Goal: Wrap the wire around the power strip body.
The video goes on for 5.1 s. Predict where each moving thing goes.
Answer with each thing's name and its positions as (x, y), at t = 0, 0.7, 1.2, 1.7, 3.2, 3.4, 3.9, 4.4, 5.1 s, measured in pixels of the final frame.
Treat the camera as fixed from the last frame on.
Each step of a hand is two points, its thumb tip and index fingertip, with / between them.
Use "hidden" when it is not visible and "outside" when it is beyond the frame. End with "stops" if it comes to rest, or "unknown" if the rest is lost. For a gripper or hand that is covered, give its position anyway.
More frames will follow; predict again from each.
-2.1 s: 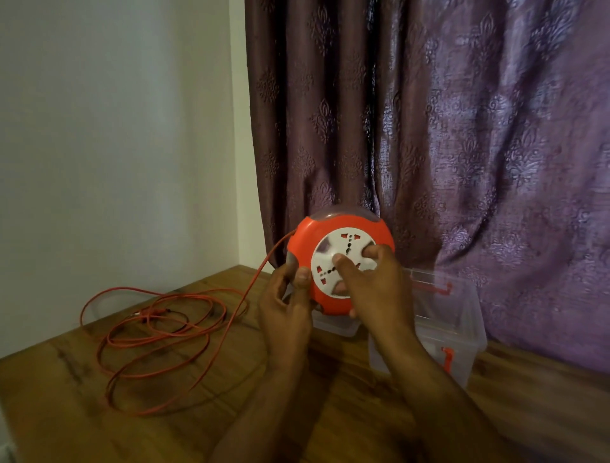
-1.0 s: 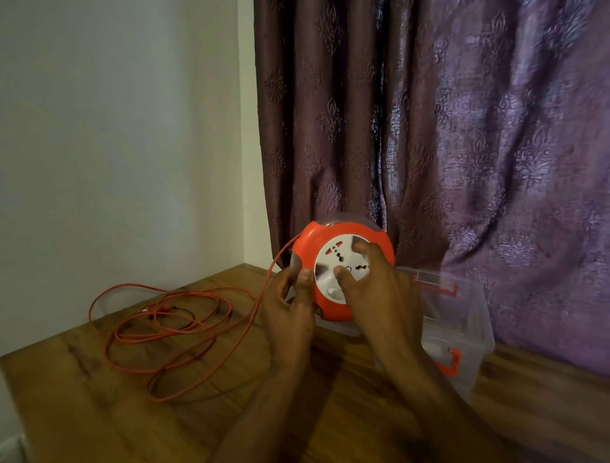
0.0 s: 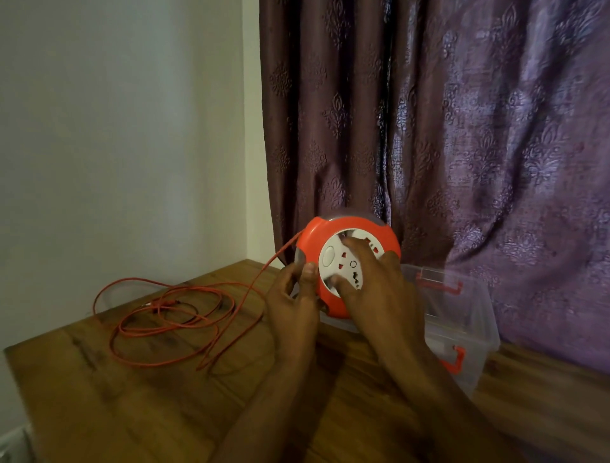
round orange and white power strip reel with cord: (348, 263) (336, 261) (345, 264) (353, 268) (349, 267) (345, 266) (342, 263) (351, 266) (335, 263)
left hand: (310, 262)/(314, 259) (301, 263)/(306, 260) (307, 263)/(310, 260) (315, 263)/(318, 259) (313, 263)/(318, 257) (310, 264)/(310, 258) (305, 262)/(309, 258) (317, 263)/(321, 257) (295, 259)/(303, 256)
right hand: (330, 273)/(346, 234) (343, 278)/(335, 239) (342, 286)/(329, 243) (342, 265)/(364, 241) (344, 270)/(360, 243) (341, 272)/(358, 246) (338, 291)/(323, 249) (338, 270)/(360, 243) (338, 291)/(315, 257)

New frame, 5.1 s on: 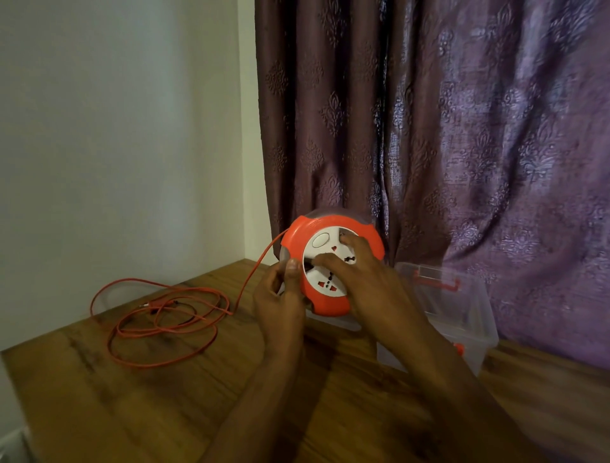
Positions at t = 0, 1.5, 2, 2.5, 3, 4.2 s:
right hand: (336, 289)/(313, 256) (327, 295)/(307, 267) (333, 283)/(323, 242) (338, 260)/(347, 233) (335, 271)/(348, 240) (326, 265)/(348, 231)

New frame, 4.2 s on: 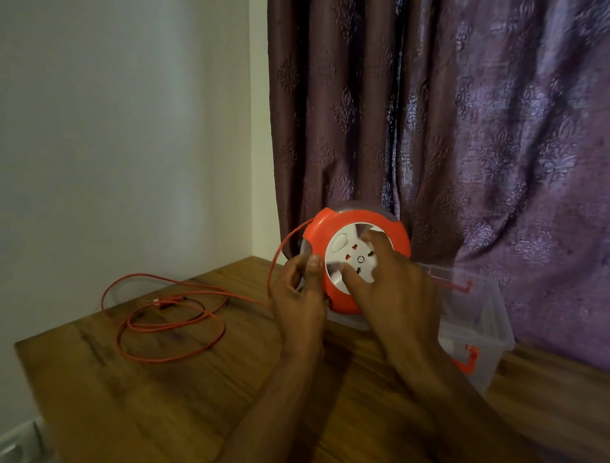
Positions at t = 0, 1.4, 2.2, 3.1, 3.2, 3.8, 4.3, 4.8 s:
round orange and white power strip reel with cord: (356, 258) (344, 252) (366, 254) (359, 254) (355, 254) (359, 252) (362, 260) (357, 258)
left hand: (316, 253)/(323, 249) (306, 254)/(308, 246) (332, 255)/(330, 245) (326, 262)/(319, 246) (322, 262)/(315, 246) (323, 259)/(312, 244) (326, 265)/(319, 247) (323, 265)/(315, 248)
right hand: (339, 263)/(361, 229) (340, 273)/(338, 228) (347, 252)/(380, 226) (360, 250)/(371, 254) (356, 253)/(370, 251) (348, 265)/(357, 219) (353, 258)/(373, 229) (356, 252)/(373, 240)

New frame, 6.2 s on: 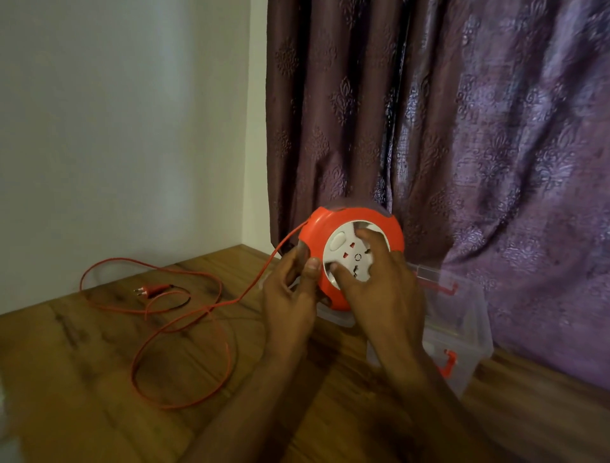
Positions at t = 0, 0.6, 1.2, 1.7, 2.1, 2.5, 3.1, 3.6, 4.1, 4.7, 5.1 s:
round orange and white power strip reel with cord: (352, 255) (333, 250) (340, 254) (342, 253) (346, 255) (335, 250) (343, 258) (343, 256) (346, 257) (353, 261) (353, 262)
left hand: (318, 256)/(314, 237) (299, 254)/(290, 241) (305, 252)/(304, 236) (305, 252)/(303, 238) (307, 252)/(303, 236) (299, 250)/(294, 236) (304, 254)/(297, 235) (303, 252)/(295, 236) (306, 253)/(298, 239) (313, 255)/(309, 238) (312, 255)/(309, 242)
right hand: (331, 262)/(360, 225) (336, 283)/(325, 236) (337, 281)/(317, 247) (334, 275)/(331, 229) (330, 260)/(353, 224) (350, 266)/(342, 225) (329, 288)/(318, 261) (335, 284)/(320, 247) (335, 278)/(333, 230) (340, 250)/(372, 243) (345, 248)/(370, 251)

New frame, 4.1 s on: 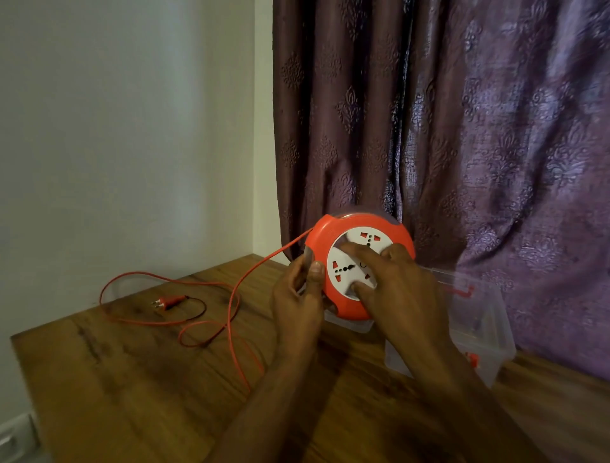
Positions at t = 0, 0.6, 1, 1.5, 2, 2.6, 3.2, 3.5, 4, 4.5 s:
left hand: (321, 260)/(311, 246) (328, 262)/(323, 245) (327, 262)/(324, 249) (312, 260)/(306, 245) (320, 259)/(314, 246) (330, 261)/(321, 242) (314, 260)/(305, 244) (318, 258)/(312, 245) (325, 262)/(317, 244) (323, 259)/(325, 251)
right hand: (350, 284)/(347, 236) (355, 256)/(386, 247) (359, 253)/(384, 255) (339, 295)/(331, 244) (344, 279)/(353, 234) (351, 257)/(378, 245) (355, 272)/(369, 235) (349, 285)/(345, 236) (342, 272)/(368, 236) (347, 261)/(374, 241)

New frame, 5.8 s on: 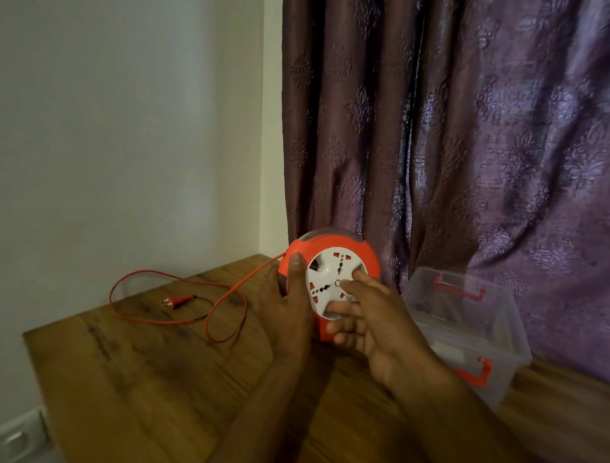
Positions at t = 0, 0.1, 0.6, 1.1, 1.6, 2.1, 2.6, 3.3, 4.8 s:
round orange and white power strip reel with cord: (331, 282) (330, 284) (331, 282) (339, 285) (343, 289) (348, 291) (335, 281) (344, 285) (348, 294)
left hand: (292, 256)/(302, 280) (290, 256)/(302, 281) (286, 254)/(302, 277) (289, 259)/(303, 268) (299, 260)/(307, 277) (310, 264)/(313, 273) (284, 254)/(297, 264) (296, 258)/(311, 264) (304, 264)/(313, 272)
right hand: (340, 282)/(347, 268) (335, 286)/(346, 273) (327, 299)/(318, 250) (320, 301)/(334, 251) (318, 296)/(347, 252) (333, 279)/(365, 273) (335, 294)/(320, 253) (323, 296)/(340, 246) (334, 305)/(337, 254)

